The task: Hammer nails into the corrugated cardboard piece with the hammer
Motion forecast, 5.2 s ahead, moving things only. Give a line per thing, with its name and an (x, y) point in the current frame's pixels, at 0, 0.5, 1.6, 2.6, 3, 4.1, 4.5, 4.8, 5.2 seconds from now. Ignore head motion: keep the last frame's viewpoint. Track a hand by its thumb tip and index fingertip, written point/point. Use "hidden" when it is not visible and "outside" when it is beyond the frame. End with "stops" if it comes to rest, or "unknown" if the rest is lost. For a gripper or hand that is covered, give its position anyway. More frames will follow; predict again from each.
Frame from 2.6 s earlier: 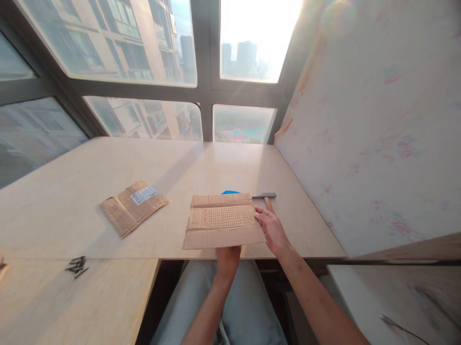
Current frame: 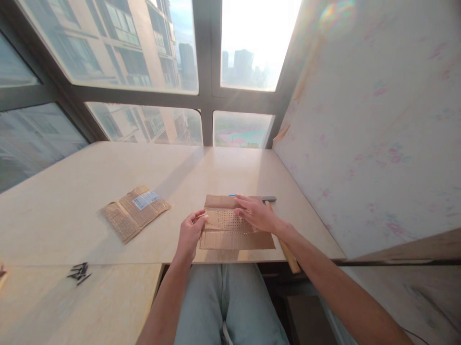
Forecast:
perforated corrugated cardboard piece: (235, 220) (233, 220) (234, 217) (236, 216) (238, 218) (250, 222) stops
left hand: (209, 216)/(206, 212) (210, 209)/(206, 207) (221, 207)/(227, 198) (220, 211)/(221, 200) (220, 210)/(222, 200) (230, 214)/(232, 207) (229, 209)/(228, 199) (227, 204)/(227, 198) (226, 204)/(224, 199)
right hand: (235, 210)/(232, 205) (243, 208)/(242, 207) (231, 217)/(233, 203) (235, 206)/(237, 197) (247, 206)/(247, 194) (243, 208)/(238, 202) (237, 211)/(233, 205) (238, 212)/(234, 202) (266, 199)/(270, 188)

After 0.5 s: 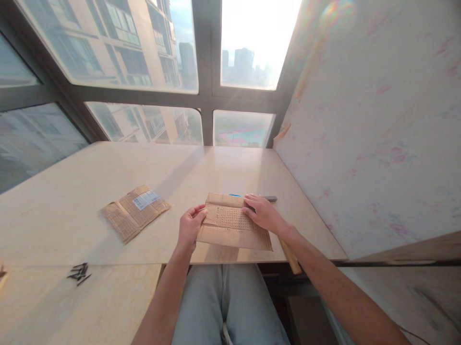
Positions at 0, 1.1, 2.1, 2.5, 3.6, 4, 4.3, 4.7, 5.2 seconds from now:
perforated corrugated cardboard piece: (233, 220) (235, 217) (236, 216) (238, 218) (250, 222) (252, 221) (251, 220) (251, 221) (255, 220)
left hand: (210, 210)/(206, 207) (222, 207)/(227, 198) (220, 211)/(221, 200) (221, 210)/(223, 200) (230, 214)/(233, 207) (230, 209)/(228, 199) (228, 204)/(227, 198) (226, 204)/(225, 199) (225, 203)/(228, 202)
right hand: (243, 208)/(242, 207) (231, 217)/(234, 203) (235, 206)/(237, 196) (248, 205)/(247, 194) (243, 208)/(239, 201) (238, 211)/(234, 205) (238, 212)/(234, 202) (267, 199)/(270, 187) (279, 208)/(277, 207)

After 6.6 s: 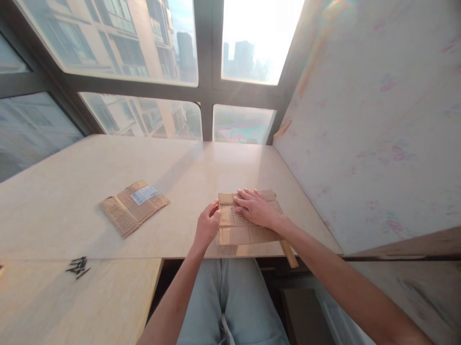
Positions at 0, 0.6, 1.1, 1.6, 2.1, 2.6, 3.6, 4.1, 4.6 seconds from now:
black nail: hidden hidden hidden hidden (77, 271) (155, 219) (226, 196) stops
left hand: (219, 211)/(221, 201) (220, 204)/(220, 194) (169, 224)/(169, 216) (81, 281)/(88, 273) (79, 279)/(88, 269) (152, 222)/(151, 216) (226, 196)/(230, 193) (227, 196)/(230, 192) (230, 200)/(233, 194)
right hand: (237, 208)/(233, 201) (235, 209)/(232, 200) (234, 207)/(229, 206) (234, 207)/(230, 204) (234, 205)/(229, 196) (234, 206)/(228, 196) (240, 200)/(237, 185) (282, 213)/(282, 208) (278, 231)/(277, 228)

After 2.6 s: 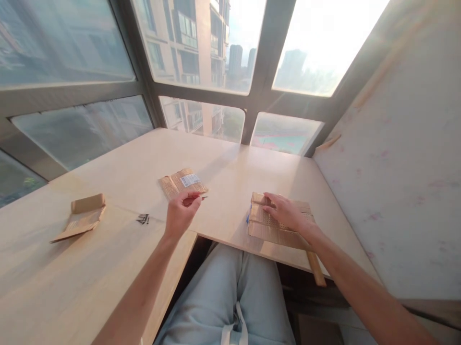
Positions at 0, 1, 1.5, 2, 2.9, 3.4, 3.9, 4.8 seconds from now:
perforated corrugated cardboard piece: (281, 219) (281, 219) (281, 219) (282, 219) (281, 219) (282, 218) (278, 229) (277, 220)
wooden-handled hammer: (315, 265) (315, 265) (315, 265) (318, 265) (360, 225) (337, 228) (335, 243) (321, 226)
black nail: (203, 197) (259, 195) (260, 194) (262, 197) (262, 196) (259, 194) (259, 200) (259, 193)
left hand: (201, 199)/(200, 195) (260, 194)/(264, 193) (261, 195)/(263, 193) (263, 200)/(266, 194) (264, 197)/(265, 194) (263, 196)/(262, 193) (260, 201)/(261, 198) (262, 194)/(261, 190)
right hand: (266, 206)/(261, 196) (273, 201)/(272, 187) (313, 227)/(315, 222) (307, 243)/(305, 240) (335, 220)/(335, 219) (312, 217)/(322, 222) (309, 229)/(319, 234) (302, 220)/(309, 222)

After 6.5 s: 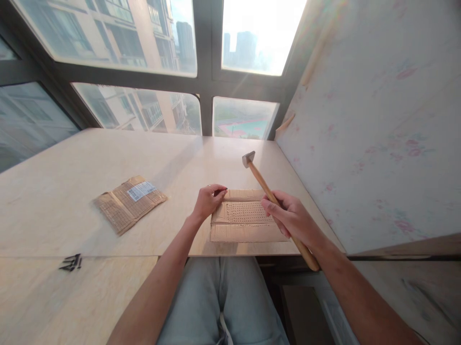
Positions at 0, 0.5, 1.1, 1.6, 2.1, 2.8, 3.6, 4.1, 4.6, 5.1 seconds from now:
perforated corrugated cardboard piece: (247, 215) (245, 214) (245, 215) (249, 215) (245, 220) (235, 223) (235, 226) (234, 225) stops
wooden-handled hammer: (276, 204) (265, 213) (266, 212) (284, 204) (288, 217) (282, 230) (281, 229) (278, 230) (277, 230) (276, 227)
black nail: (225, 191) (225, 191) (238, 189) (235, 189) (231, 190) (225, 191) (230, 195) stops
left hand: (225, 191)/(227, 191) (225, 192)/(227, 192) (238, 187)/(241, 190) (233, 190)/(235, 192) (232, 192)/(235, 193) (228, 189)/(226, 190) (231, 194)/(232, 195) (233, 196)/(233, 197) stops
right hand: (263, 200)/(264, 206) (250, 210)/(251, 207) (251, 205)/(252, 206) (269, 196)/(275, 199) (269, 212)/(279, 213) (264, 217)/(275, 220) (263, 217)/(273, 219) (261, 217)/(271, 221) (260, 219)/(269, 221) (259, 216)/(269, 217)

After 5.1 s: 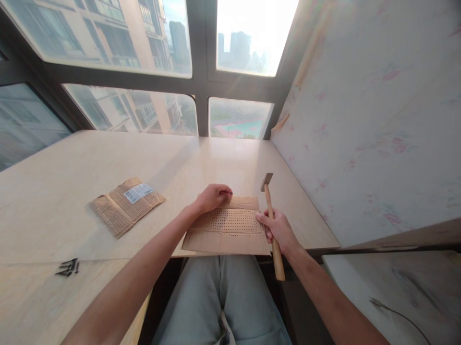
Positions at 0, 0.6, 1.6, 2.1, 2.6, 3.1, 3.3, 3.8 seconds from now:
wooden-handled hammer: (273, 224) (269, 215) (264, 219) (263, 218) (263, 219) (264, 219) (265, 222) (269, 224)
right hand: (256, 214)/(267, 215) (253, 209)/(263, 209) (250, 207)/(255, 218) (250, 208)/(257, 219) (251, 208)/(257, 220) (251, 208)/(257, 220) (252, 209)/(259, 221) (254, 211)/(263, 223)

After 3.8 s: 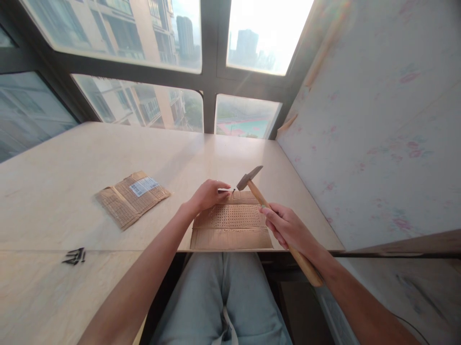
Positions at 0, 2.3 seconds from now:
left hand: (229, 193)/(232, 190) (110, 238)/(114, 234)

